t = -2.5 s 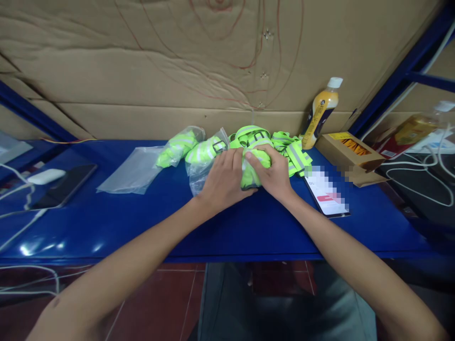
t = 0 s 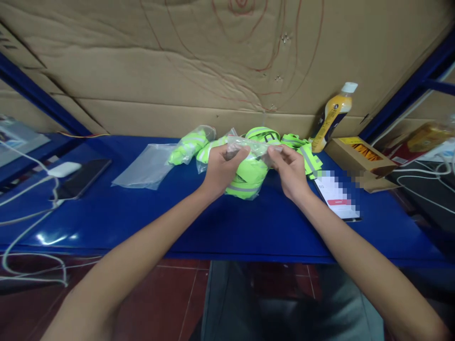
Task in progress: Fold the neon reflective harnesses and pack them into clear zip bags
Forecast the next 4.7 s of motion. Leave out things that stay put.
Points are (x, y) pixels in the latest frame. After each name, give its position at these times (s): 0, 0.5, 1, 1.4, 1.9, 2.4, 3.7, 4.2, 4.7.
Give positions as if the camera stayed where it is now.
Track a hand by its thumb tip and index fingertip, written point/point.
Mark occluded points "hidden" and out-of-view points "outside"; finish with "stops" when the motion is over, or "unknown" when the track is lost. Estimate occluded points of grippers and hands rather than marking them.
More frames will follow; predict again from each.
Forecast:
neon reflective harness: (246, 177) (244, 174) (245, 173) (245, 174) (247, 176) (249, 178) (249, 171) (196, 117) (195, 121)
clear zip bag: (247, 169) (244, 166) (247, 166) (247, 166) (247, 169) (249, 171) (251, 160) (190, 109) (193, 114)
left hand: (252, 146)/(247, 157) (240, 137)/(238, 141) (244, 139)/(241, 143) (249, 143)/(245, 143) (254, 149)/(252, 148) (259, 151)/(255, 153) (253, 155)/(249, 149) (194, 104)/(192, 110) (195, 113)/(179, 109)
right hand: (268, 147)/(265, 152) (275, 147)/(276, 150) (274, 148)/(277, 151) (270, 149)/(273, 149) (266, 152)/(269, 150) (261, 155)/(265, 153) (275, 145)/(271, 145) (259, 160)/(263, 146) (250, 176)/(246, 172)

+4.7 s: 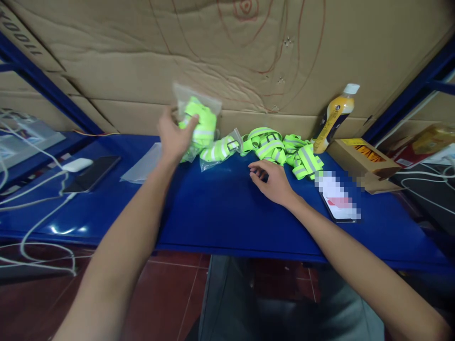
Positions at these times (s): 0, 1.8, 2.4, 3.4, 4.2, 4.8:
neon reflective harness: (200, 121) hidden hidden hidden hidden (207, 131)
clear zip bag: (198, 115) hidden hidden hidden hidden (207, 127)
neon reflective harness: (264, 145) (274, 95) (245, 137) (240, 142) (256, 146) (261, 142)
left hand: (200, 114)/(185, 110) (272, 68)/(264, 72) (262, 94)/(250, 103) (260, 74)/(247, 91) (264, 122)/(256, 113) (92, 28)/(105, 60)

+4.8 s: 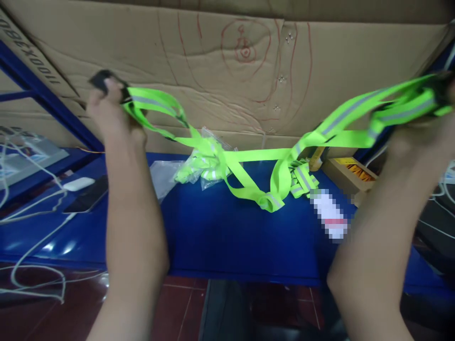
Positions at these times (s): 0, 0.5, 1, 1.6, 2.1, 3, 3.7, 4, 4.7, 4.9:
neon reflective harness: (259, 161) (253, 170) (238, 192) (242, 185) (244, 189) (225, 206) (235, 210) (238, 209) (246, 212) (249, 214)

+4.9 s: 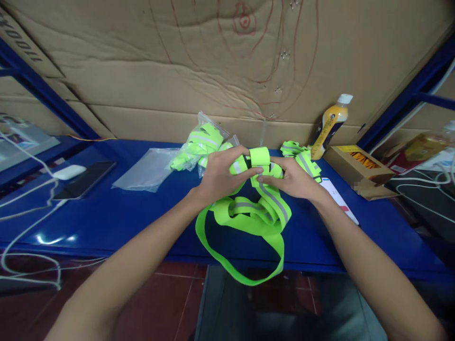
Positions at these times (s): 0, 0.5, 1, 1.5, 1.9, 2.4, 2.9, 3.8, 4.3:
neon reflective harness: (249, 199) (258, 188) (260, 184) (253, 182) (250, 176) (252, 181) (253, 172) (263, 168) (267, 177)
left hand: (265, 169)/(250, 160) (263, 164)/(253, 175) (266, 172)/(251, 170) (260, 158)/(248, 160) (262, 165)/(243, 163) (259, 155)/(248, 168) (261, 164)/(247, 168) (261, 178)/(251, 171) (268, 188)/(254, 177)
right hand: (256, 180)/(257, 173) (273, 168)/(255, 160) (260, 162)/(263, 151) (263, 173)/(254, 166) (251, 187)/(248, 157) (250, 185)/(259, 180) (260, 177)/(252, 158) (257, 180)/(252, 143) (264, 203)/(255, 179)

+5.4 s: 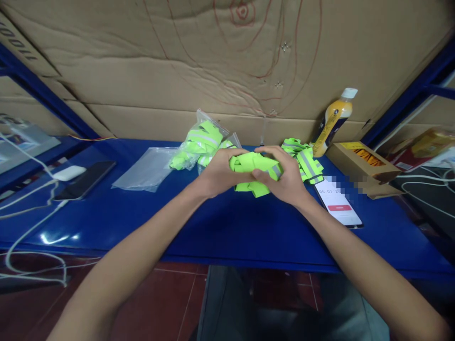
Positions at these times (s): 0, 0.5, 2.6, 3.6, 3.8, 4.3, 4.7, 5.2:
neon reflective harness: (255, 171) (258, 173) (262, 170) (284, 151) (274, 160) (273, 160) (279, 165) (272, 163)
clear zip bag: (146, 170) (146, 170) (151, 172) (239, 180) (236, 182) (233, 182) (230, 175) (234, 157)
left hand: (259, 176)/(255, 163) (261, 162)/(256, 165) (162, 154)/(152, 155) (267, 173)/(250, 184) (264, 183)/(251, 190) (259, 182)/(250, 188) (248, 169)/(242, 176) (258, 169)/(254, 167)
right hand: (248, 178)/(253, 154) (252, 168)/(258, 159) (259, 163)/(265, 150) (286, 143)/(286, 138) (279, 148)/(283, 140) (274, 150)/(281, 142) (271, 158)/(278, 147) (269, 154)/(275, 145)

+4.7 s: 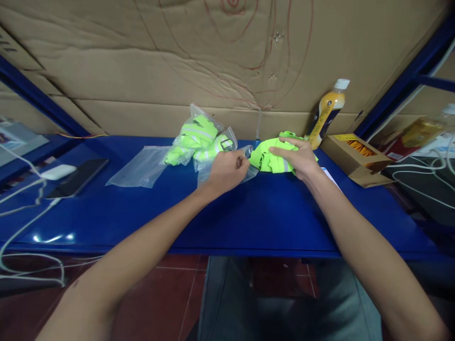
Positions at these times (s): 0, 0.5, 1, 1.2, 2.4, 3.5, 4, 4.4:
neon reflective harness: (274, 156) (268, 155) (262, 160) (259, 163) (256, 159) (258, 163) (254, 163) (254, 162)
clear zip bag: (226, 168) (230, 149) (224, 158) (220, 163) (221, 166) (221, 169) (223, 171) (224, 182)
left hand: (244, 162)/(238, 169) (254, 161)/(249, 159) (248, 176)/(248, 142) (251, 174)/(249, 156) (254, 185)/(253, 138) (250, 182)/(250, 154) (252, 190)/(251, 142) (257, 185)/(249, 156)
right hand: (266, 149)/(274, 139) (264, 145)/(270, 137) (254, 154)/(256, 144) (255, 158)/(254, 148) (248, 159)/(256, 148) (261, 157)/(258, 146) (256, 162)/(256, 148) (261, 159)/(259, 147)

